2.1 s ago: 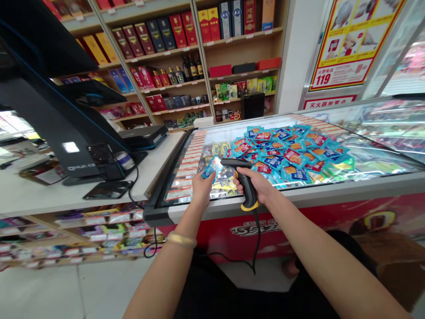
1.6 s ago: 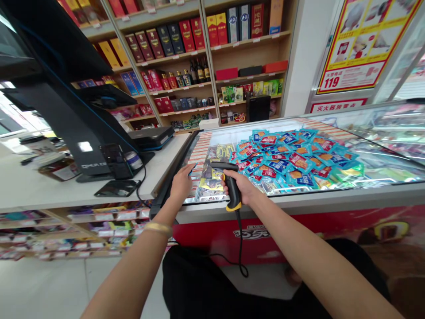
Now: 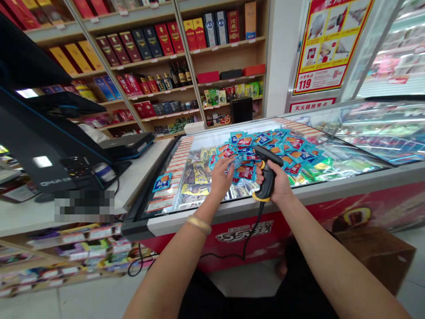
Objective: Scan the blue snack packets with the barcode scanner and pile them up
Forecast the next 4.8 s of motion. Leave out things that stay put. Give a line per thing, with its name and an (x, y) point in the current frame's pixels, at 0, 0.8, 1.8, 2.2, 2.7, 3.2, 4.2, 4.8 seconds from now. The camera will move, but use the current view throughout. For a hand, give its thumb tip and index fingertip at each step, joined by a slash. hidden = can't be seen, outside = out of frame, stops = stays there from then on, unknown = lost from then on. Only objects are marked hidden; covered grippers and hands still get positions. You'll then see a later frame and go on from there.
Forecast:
black and yellow barcode scanner: (268, 171) (260, 179) (261, 178) (260, 179) (248, 179) (204, 182) (252, 170) (245, 182)
blue snack packet: (230, 165) (226, 165) (227, 165) (227, 165) (205, 165) (163, 180) stops
blue snack packet: hidden hidden hidden hidden hidden hidden (226, 154) (205, 165)
left hand: (234, 165)/(236, 165) (224, 165)/(219, 164) (231, 167)/(229, 167) (229, 167)/(228, 170) (206, 169)/(206, 160) (173, 186)/(167, 176) (226, 160)/(227, 154) (206, 167)/(206, 168)
right hand: (264, 160)/(261, 166) (249, 167)/(249, 174) (251, 166)/(250, 173) (250, 167)/(249, 176) (240, 166)/(239, 173) (197, 172)/(197, 178) (246, 159)/(246, 166) (234, 171)/(235, 177)

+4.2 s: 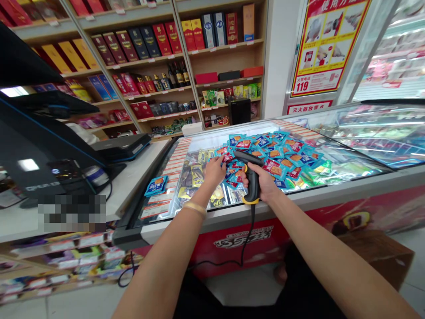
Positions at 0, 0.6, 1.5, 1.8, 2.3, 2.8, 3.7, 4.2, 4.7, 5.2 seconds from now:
black and yellow barcode scanner: (252, 175) (244, 186) (241, 188) (213, 187) (222, 184) (284, 179) (267, 190) (259, 191) (222, 195) (220, 193)
blue snack packet: (224, 158) (202, 172) (198, 175) (149, 191) (145, 203) stops
blue snack packet: hidden hidden hidden hidden hidden hidden (220, 173) (216, 174) (159, 182) (161, 177)
left hand: (224, 163)/(226, 157) (204, 170)/(203, 171) (202, 168)/(207, 170) (160, 176)/(165, 167) (171, 184)/(161, 170) (244, 187)/(247, 173) (216, 164)/(219, 174) (211, 165)/(214, 177) (157, 178)/(159, 168) (168, 184)/(160, 175)
right hand: (246, 163)/(245, 170) (233, 175)/(234, 182) (230, 176)/(230, 184) (203, 176)/(203, 183) (214, 173)/(213, 180) (275, 167)/(273, 173) (254, 184)/(256, 185) (243, 186)/(251, 191) (209, 184)/(213, 190) (209, 182)/(210, 189)

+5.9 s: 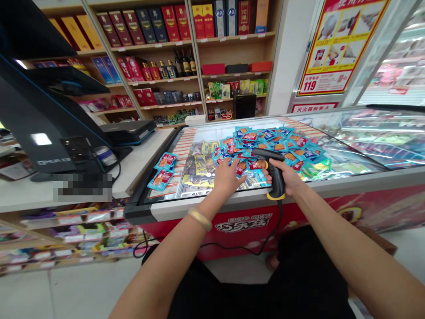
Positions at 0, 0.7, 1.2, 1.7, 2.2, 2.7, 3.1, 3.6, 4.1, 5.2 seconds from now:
black and yellow barcode scanner: (275, 172) (275, 172) (275, 172) (273, 174) (273, 173) (229, 179) (242, 161) (250, 140) (255, 143) (249, 146)
blue snack packet: hidden hidden (233, 162) (241, 159) (238, 158) (164, 178) (168, 170) (175, 159) stops
blue snack packet: hidden hidden hidden hidden hidden hidden hidden (228, 146) (228, 147) (217, 137)
left hand: (244, 176)/(238, 161) (231, 163)/(234, 165) (232, 158)/(235, 158) (229, 157)/(233, 162) (227, 157)/(231, 160) (170, 179)/(168, 171) (177, 167)/(172, 156) (233, 155)/(229, 142) (234, 158)/(232, 144) (213, 138)/(222, 141)
right hand: (266, 160)/(265, 166) (266, 160)/(264, 166) (267, 160)/(265, 166) (264, 163)/(261, 168) (264, 163)/(262, 168) (219, 168)/(220, 174) (231, 151)/(232, 158) (239, 131)/(240, 136) (242, 135)/(245, 140) (238, 137)/(239, 144)

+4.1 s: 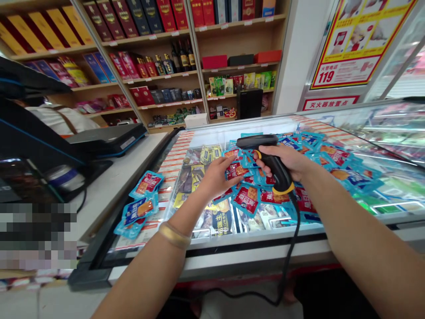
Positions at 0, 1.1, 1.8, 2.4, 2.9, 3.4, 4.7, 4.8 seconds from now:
black and yellow barcode scanner: (274, 161) (265, 167) (223, 178) (215, 171) (266, 163) (263, 164) (236, 169) (223, 171)
blue snack packet: (233, 168) (217, 158) (151, 167) (139, 199) (131, 224) stops
blue snack packet: hidden (229, 179) hidden hidden (231, 178) hidden (170, 158) (157, 158)
left hand: (241, 178)/(238, 157) (212, 152)/(225, 154) (162, 164)/(161, 155) (174, 174)/(162, 162) (237, 188)/(231, 167) unknown
right hand: (254, 148)/(258, 156) (249, 153)/(250, 163) (204, 165)/(206, 176) (200, 158)/(201, 168) (250, 148)/(251, 157) (248, 151)/(246, 161) (220, 154)/(222, 165) (207, 157)/(209, 167)

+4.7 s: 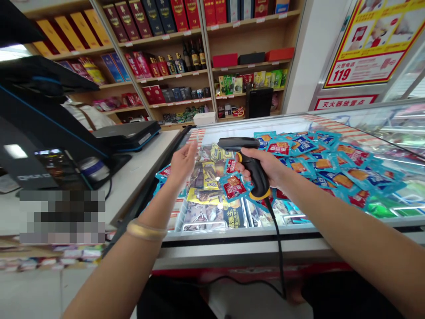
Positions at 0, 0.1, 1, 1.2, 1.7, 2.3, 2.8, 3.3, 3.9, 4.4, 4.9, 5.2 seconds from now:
black and yellow barcode scanner: (252, 165) (240, 166) (244, 167) (257, 162) (279, 161) (276, 165) (275, 167) (274, 166) (234, 171) (266, 155) (284, 154) (281, 159)
blue snack packet: (189, 152) (176, 153) (161, 173) (155, 176) stops
blue snack packet: (233, 187) (233, 187) (233, 187) (233, 187) (237, 182) (232, 157) (228, 154) (229, 155) (182, 173) (191, 178) stops
blue snack packet: hidden hidden hidden hidden (237, 166) (237, 166) (237, 166) (237, 166) (237, 166) (237, 166) (235, 168) (226, 154)
left hand: (197, 141)/(201, 147) (183, 148)/(183, 149) (172, 168)/(160, 161) (194, 167)/(186, 152) (239, 199)/(235, 168) (224, 154)/(227, 142) (231, 162)/(225, 143) (226, 151)/(227, 144) (198, 180)/(190, 165) (228, 171)/(219, 154) (242, 177)/(238, 158) (226, 144)/(233, 154)
right hand: (237, 150)/(239, 160) (224, 152)/(227, 162) (230, 152)/(232, 161) (242, 147)/(243, 157) (265, 145)/(264, 155) (263, 150)/(263, 161) (260, 152)/(259, 163) (260, 150)/(259, 161) (220, 154)/(220, 164) (253, 140)/(252, 150) (273, 136)/(269, 146) (268, 142)/(265, 152)

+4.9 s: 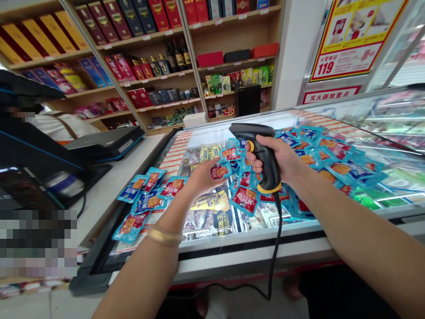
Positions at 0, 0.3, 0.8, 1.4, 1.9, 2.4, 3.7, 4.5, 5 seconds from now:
black and yellow barcode scanner: (264, 154) (262, 160) (257, 166) (256, 166) (221, 177) (219, 176) (259, 159) (253, 170) (250, 169)
blue snack packet: (220, 171) (207, 158) (210, 160) (210, 159) (165, 179) hidden (158, 184) stops
blue snack packet: hidden hidden hidden hidden hidden hidden (207, 157) (203, 150) (192, 147)
left hand: (228, 180)/(223, 160) (206, 148)/(216, 157) (203, 145)/(218, 157) (204, 146)/(217, 154) (175, 180)/(171, 169) (182, 175)/(176, 161) (199, 151)/(212, 156) (192, 146)/(208, 147) (186, 147)/(193, 143)
right hand: (252, 136)/(249, 147) (247, 143)/(246, 153) (240, 152)/(240, 163) (239, 151)/(239, 162) (205, 163)/(206, 175) (203, 161)/(204, 173) (244, 142)/(244, 153) (234, 158)/(238, 168) (232, 154)/(234, 166)

